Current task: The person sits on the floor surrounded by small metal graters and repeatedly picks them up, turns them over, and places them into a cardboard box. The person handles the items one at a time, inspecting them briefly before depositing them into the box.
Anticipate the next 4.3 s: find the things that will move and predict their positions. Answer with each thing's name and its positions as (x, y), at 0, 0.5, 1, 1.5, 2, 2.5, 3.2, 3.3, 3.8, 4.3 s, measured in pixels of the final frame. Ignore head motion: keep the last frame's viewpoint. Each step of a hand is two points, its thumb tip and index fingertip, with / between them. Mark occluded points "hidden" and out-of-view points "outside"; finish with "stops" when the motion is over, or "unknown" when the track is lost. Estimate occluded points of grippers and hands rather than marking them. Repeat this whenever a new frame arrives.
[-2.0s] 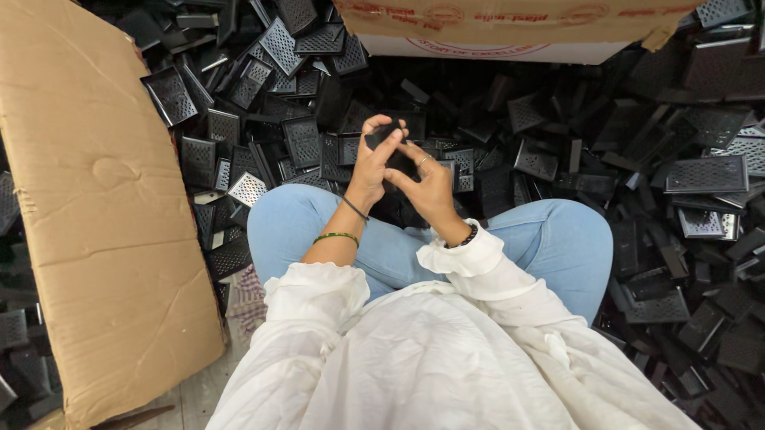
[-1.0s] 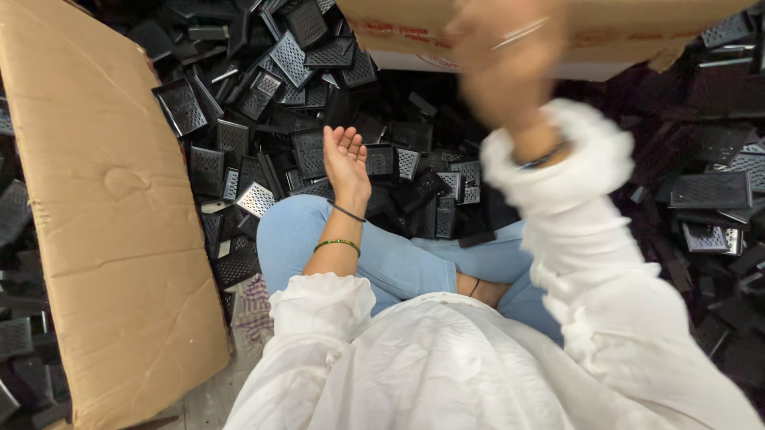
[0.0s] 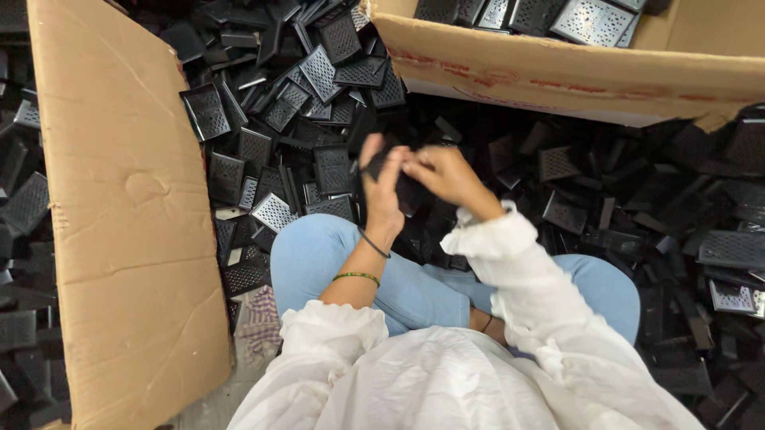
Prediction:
open cardboard box with red print: (568, 57) (568, 57) (568, 57) (568, 57) (568, 57) (568, 57) (568, 57) (568, 57) (480, 105) (360, 74)
black perforated grater: (385, 162) (361, 171) (406, 192) (434, 218) (428, 222) (426, 232) (508, 303) hidden hidden hidden
left hand: (392, 158)/(378, 139) (373, 160)/(356, 153) (408, 175)/(402, 172) (432, 198)/(429, 201) (400, 190)/(435, 193) (423, 206)/(427, 187) (456, 319)/(424, 256) (449, 265)/(429, 205) (442, 146)/(435, 119) (380, 88)/(355, 48)
right hand: (405, 168)/(408, 161) (363, 120)/(361, 89) (484, 196)/(495, 185) (433, 240)/(456, 209) (430, 250)/(440, 222) (450, 246)/(447, 224) (535, 318)/(580, 328) (626, 229)/(681, 223) (577, 152)/(642, 133) (572, 127)/(610, 104)

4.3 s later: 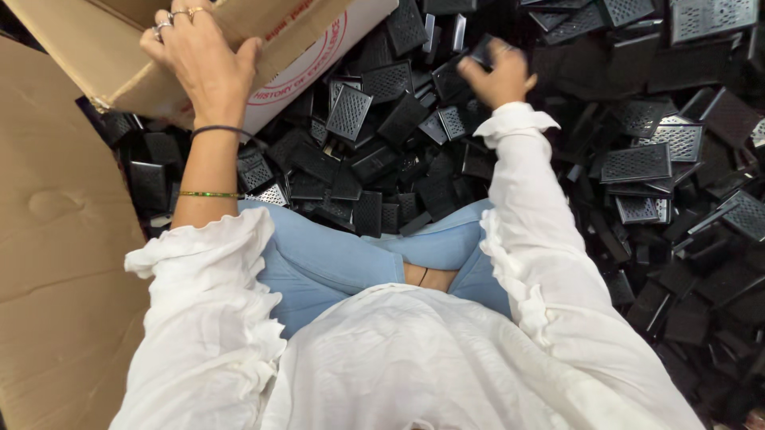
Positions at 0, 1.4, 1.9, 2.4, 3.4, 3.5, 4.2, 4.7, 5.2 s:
open cardboard box with red print: (233, 42) (199, 88) stops
black perforated grater: hidden (314, 165) (355, 157) (356, 159) (336, 160) (335, 163) hidden hidden hidden
left hand: (251, 51)/(208, 13) (304, 146)/(293, 133) (339, 148)/(342, 147) (338, 139)/(351, 149) (335, 144)/(333, 127) (326, 140)/(326, 124) (261, 130)/(273, 114) (261, 132)/(279, 128) (352, 158)/(337, 149)
right hand: (460, 64)/(491, 35) (355, 170)/(350, 159) (356, 168)/(362, 155) (345, 177)/(363, 149) (342, 179)/(347, 152) (352, 171)/(350, 151) (316, 53)/(320, 49) (331, 141)/(314, 109) (435, 176)/(442, 149)

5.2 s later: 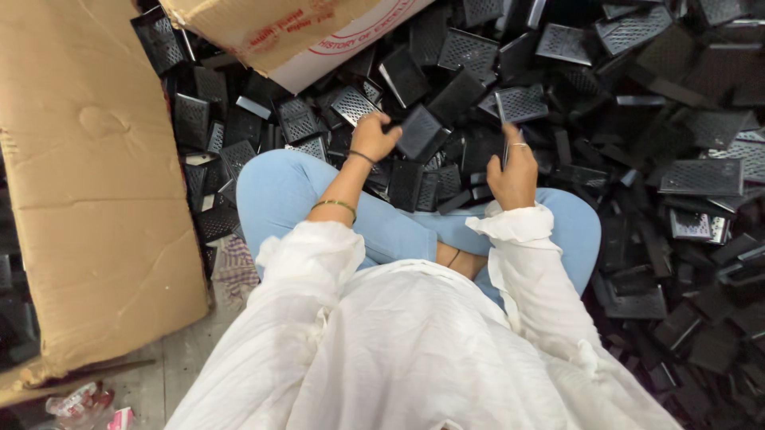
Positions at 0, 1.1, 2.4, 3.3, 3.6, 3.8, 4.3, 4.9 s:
black perforated grater: (502, 134) (487, 119) (414, 125) hidden hidden hidden hidden hidden
black perforated grater: hidden hidden hidden hidden hidden hidden (460, 160) (395, 136)
left hand: (403, 124)/(388, 112) (437, 153)/(435, 127) (379, 92)/(418, 92) (318, 69)/(338, 57) (310, 77)/(323, 73) (321, 75)/(334, 73) (439, 122)/(424, 90) (368, 103)/(398, 94)
right hand: (490, 155)/(504, 127) (468, 136)/(492, 127) (406, 146)/(419, 119) (483, 42)/(505, 34) unknown

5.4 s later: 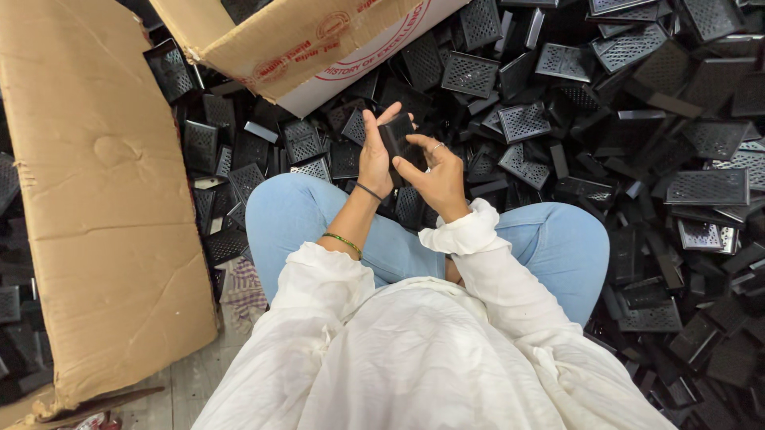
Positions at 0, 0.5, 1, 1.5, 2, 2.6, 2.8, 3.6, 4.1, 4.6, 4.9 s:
black perforated grater: (400, 141) (398, 139) (416, 117) hidden hidden hidden hidden hidden hidden hidden hidden
black perforated grater: hidden hidden hidden hidden (394, 159) (400, 159) (428, 170) (460, 147) (407, 144) (406, 144) (402, 141)
left hand: (361, 114)/(399, 103) (384, 113)/(395, 97) (420, 145)/(414, 121) (308, 110)/(320, 103) (348, 101)/(365, 106) (400, 115)/(406, 123) (418, 135)/(416, 136) (401, 111)/(394, 99) (349, 110)/(389, 105) (395, 122)/(406, 110) (391, 116)/(399, 103)
right hand: (398, 160)/(407, 137) (416, 156)/(414, 135) (440, 140)/(445, 126) (395, 24)/(404, 28) (398, 161)/(401, 147) (397, 182)/(403, 158) (425, 188)/(442, 166) (448, 167)/(466, 145) (399, 168)/(413, 144) (398, 171)/(409, 143) (421, 154)/(421, 135)

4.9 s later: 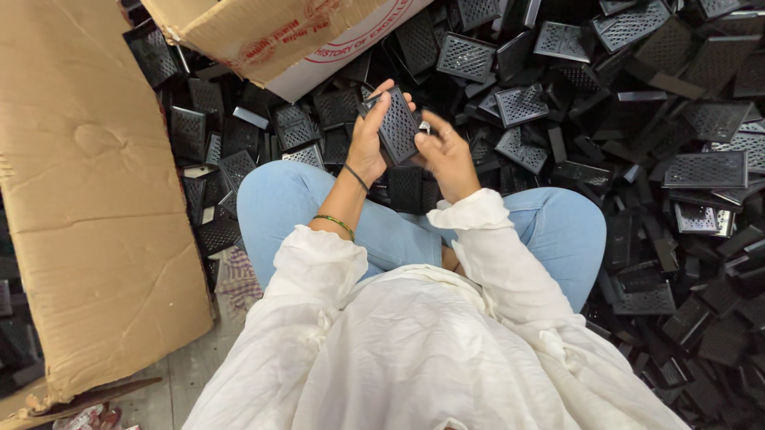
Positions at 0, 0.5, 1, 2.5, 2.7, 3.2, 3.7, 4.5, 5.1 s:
black perforated grater: (397, 125) (412, 95) hidden hidden hidden hidden hidden hidden hidden
black perforated grater: hidden hidden hidden (399, 113) (398, 109) (389, 119) (382, 120) hidden hidden
left hand: (385, 100)/(393, 85) (413, 131)/(409, 105) (308, 80)/(325, 78) (399, 106)/(403, 108) (356, 85)/(386, 92) (381, 94)/(385, 84) (381, 97)/(375, 80) (311, 82)/(338, 77) (394, 100)/(402, 105)
right hand: (417, 140)/(417, 119) (437, 113)/(445, 106) unknown

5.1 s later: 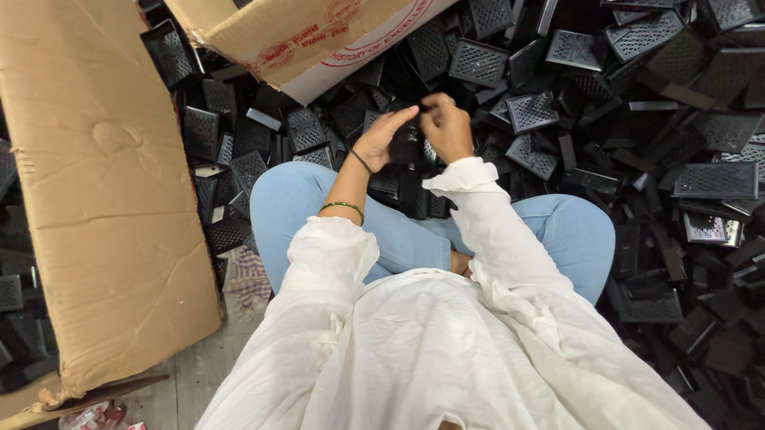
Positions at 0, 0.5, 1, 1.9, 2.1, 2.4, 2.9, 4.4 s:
black perforated grater: (409, 134) (371, 122) (382, 141) (403, 129) (407, 131) (400, 128) (424, 61) hidden
left hand: (407, 105)/(414, 110) (369, 92)/(351, 83) (394, 96)/(396, 103) (380, 88)/(404, 96) (409, 107)/(410, 98) (390, 91)/(401, 86) (412, 109)/(412, 89) (417, 130)/(418, 124)
right hand: (420, 108)/(423, 95) (376, 154)/(389, 133) (436, 124)/(436, 116) (397, 150)/(407, 124) (397, 147)/(409, 120) (422, 137)/(418, 127) (455, 84)/(475, 68) (452, 172)/(477, 142)

